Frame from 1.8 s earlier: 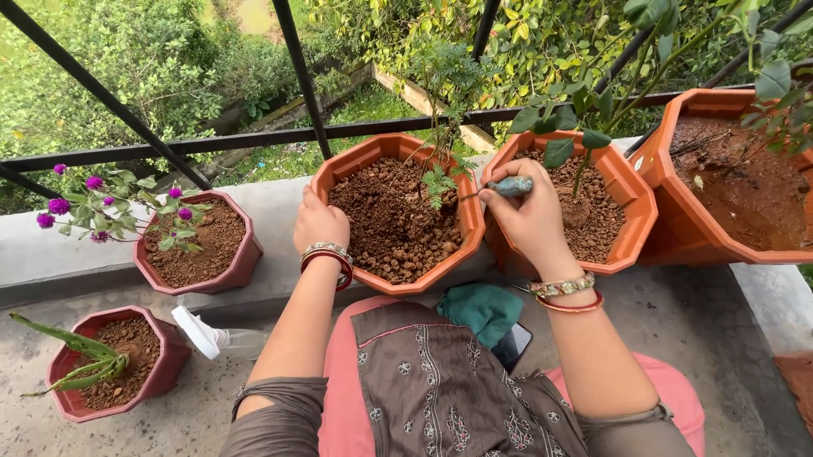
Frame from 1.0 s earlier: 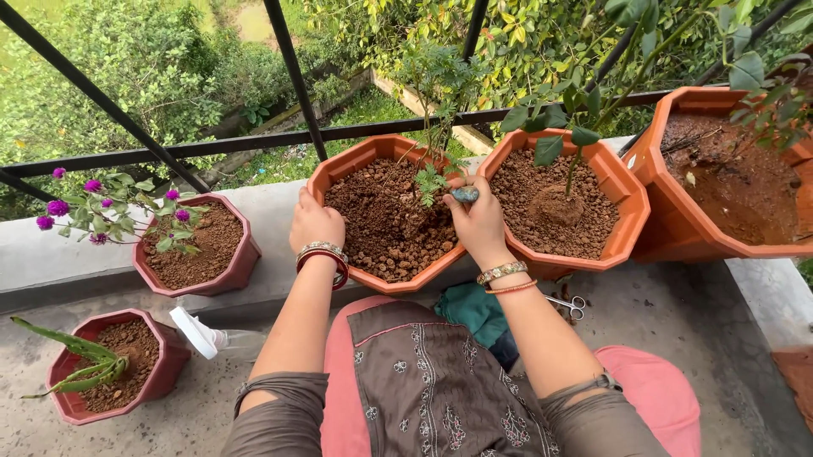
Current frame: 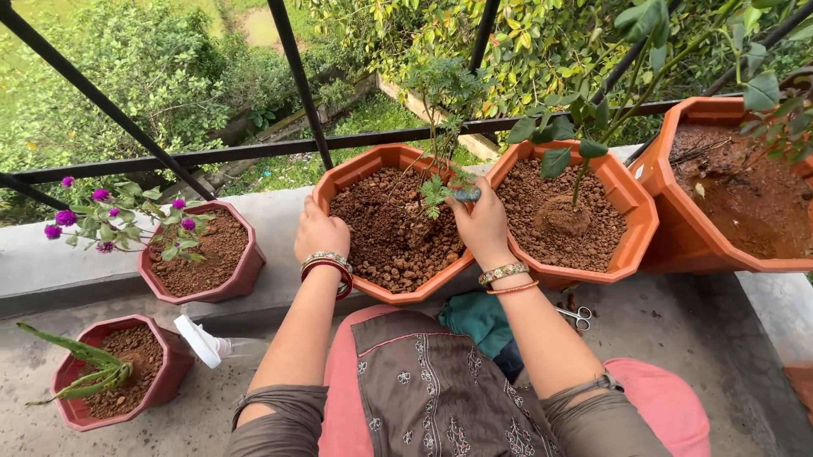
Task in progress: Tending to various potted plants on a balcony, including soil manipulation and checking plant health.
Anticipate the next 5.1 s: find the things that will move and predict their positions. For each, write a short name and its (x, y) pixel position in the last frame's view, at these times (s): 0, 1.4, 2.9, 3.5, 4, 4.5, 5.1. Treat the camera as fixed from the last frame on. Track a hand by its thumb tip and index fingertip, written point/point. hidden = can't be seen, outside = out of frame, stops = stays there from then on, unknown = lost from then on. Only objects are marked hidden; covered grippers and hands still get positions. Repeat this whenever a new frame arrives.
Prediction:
small digging tool with teal handle: (462, 194) (431, 262) (450, 263) (399, 294) (419, 284) (449, 253) (444, 245)
left hand: (328, 218)/(304, 197) (319, 208)/(318, 197) (349, 247)/(333, 243) (326, 204)/(311, 200) (322, 217)/(318, 216) (328, 245)/(314, 237) (321, 206)/(326, 220)
right hand: (447, 199)/(463, 189) (418, 269)/(429, 252) (429, 266)/(430, 261) (385, 287)/(394, 283) (403, 279)/(411, 276) (433, 254)/(436, 249) (423, 246)/(444, 227)

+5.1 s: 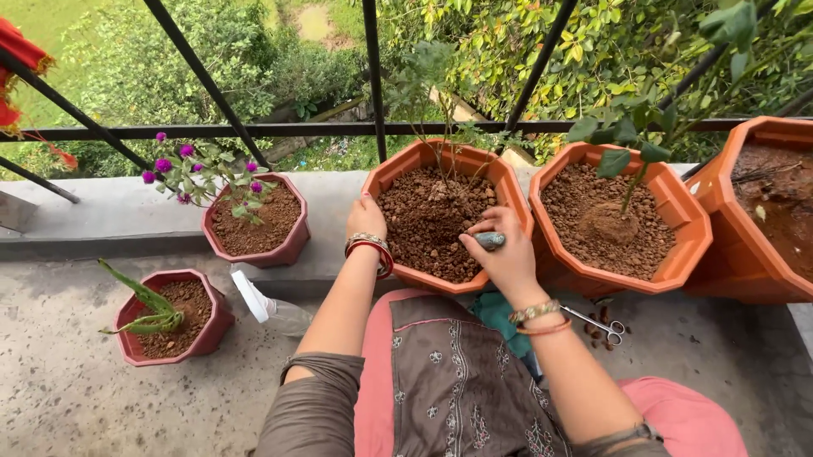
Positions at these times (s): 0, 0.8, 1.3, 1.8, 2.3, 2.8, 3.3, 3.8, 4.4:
small digging tool with teal handle: (484, 239) (406, 220) (412, 240) (485, 220) (407, 237) (409, 248) (447, 232) (393, 238) (438, 228)
right hand: (463, 238)/(486, 222) (393, 229)/(397, 207) (405, 245)/(405, 227) (476, 226)/(487, 205) (403, 245)/(406, 220) (402, 258)/(404, 231) (423, 234)/(447, 218) (386, 251)/(392, 224) (423, 241)/(438, 213)

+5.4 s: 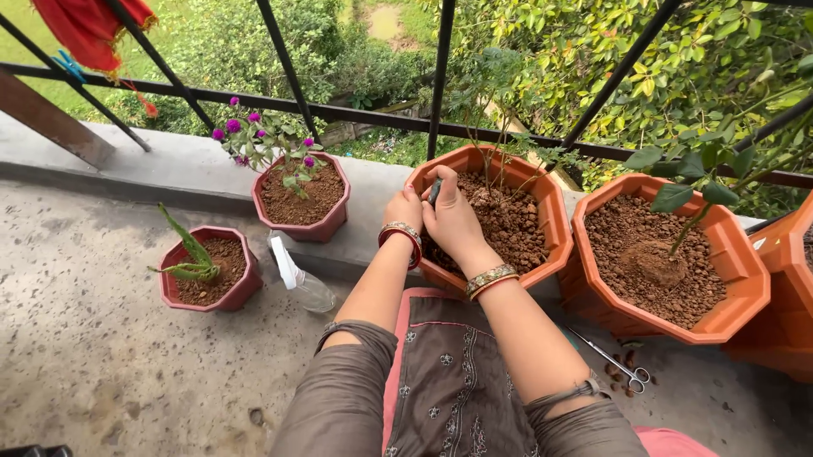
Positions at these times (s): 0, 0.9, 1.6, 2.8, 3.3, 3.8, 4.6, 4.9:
small digging tool with teal handle: (434, 192) (501, 199) (426, 185) (544, 243) (470, 253) (484, 252) (467, 253) (469, 243)
right hand: (422, 204)/(433, 174) (482, 205)/(512, 184) (412, 194)/(428, 163) (517, 248)/(556, 229) (464, 263)/(471, 242) (468, 251)/(493, 244) (467, 261)/(464, 247) (471, 256)/(471, 243)

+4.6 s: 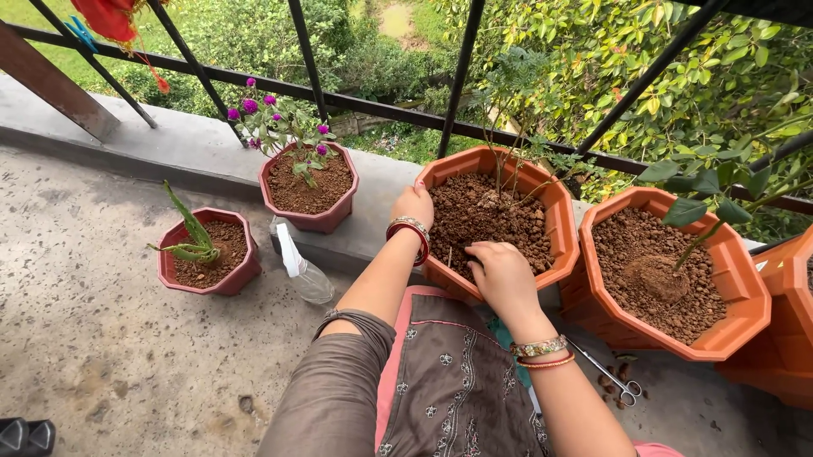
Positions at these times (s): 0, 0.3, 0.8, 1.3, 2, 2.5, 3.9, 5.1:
small digging tool with teal handle: (473, 255) (475, 245) (499, 268) (473, 267) (471, 261) (494, 268) (501, 262) (478, 252)
right hand: (471, 264)/(469, 249) (477, 259)/(477, 246) (502, 278)/(495, 263) (471, 278)/(470, 267) (472, 269)/(477, 254) (491, 279)/(488, 265) (498, 275)/(495, 259) (476, 260)/(474, 246)

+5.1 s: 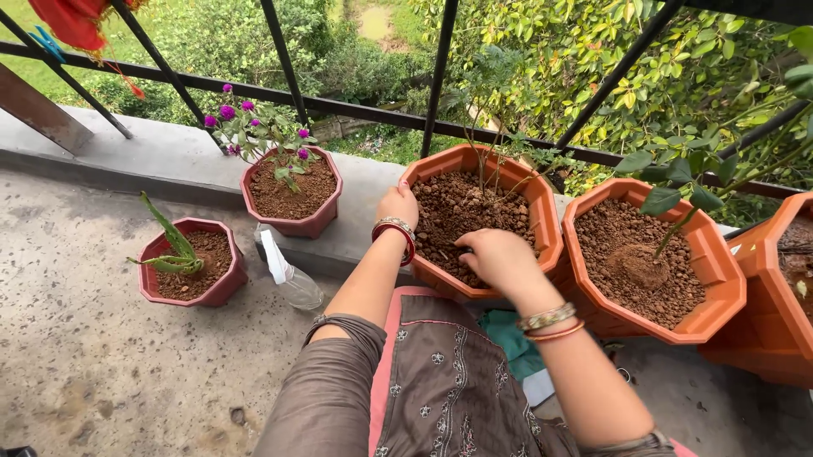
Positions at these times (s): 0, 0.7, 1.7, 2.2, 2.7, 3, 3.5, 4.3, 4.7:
small digging tool with teal handle: (465, 250) hidden hidden (471, 265) (457, 256) (457, 241) (483, 258) (462, 239) (488, 260)
right hand: (463, 258)/(461, 244) (426, 211)/(430, 215) (457, 248)/(454, 246) (472, 274)/(468, 262) (454, 260)/(454, 250) (456, 250)/(458, 235) (486, 269)/(479, 253) (461, 248)/(462, 236) (491, 271)/(485, 256)

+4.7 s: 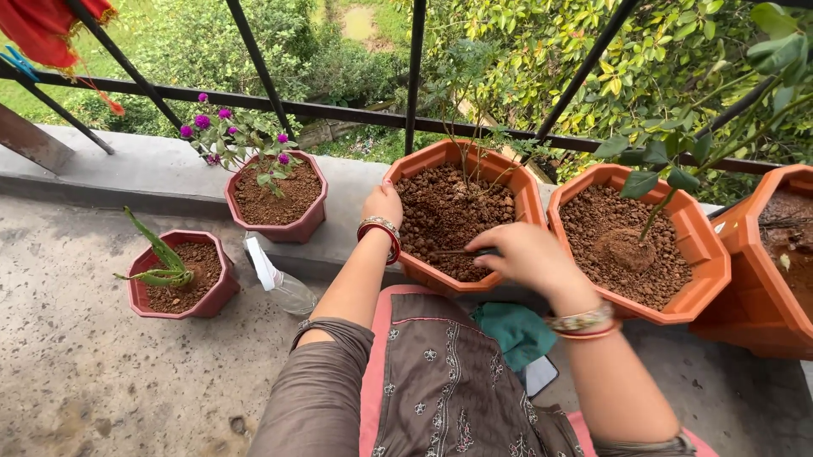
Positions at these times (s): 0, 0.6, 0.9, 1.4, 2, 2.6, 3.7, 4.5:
small digging tool with teal handle: (475, 253) (458, 272) (450, 257) (456, 270) (451, 260) (446, 249) hidden (496, 263)
right hand: (478, 264)/(472, 249) (459, 280)/(454, 270) (457, 277)/(455, 265) (459, 277)/(458, 264) (457, 277)/(454, 272) (456, 274)/(454, 257) (472, 275)/(469, 272) (511, 270)/(507, 264)

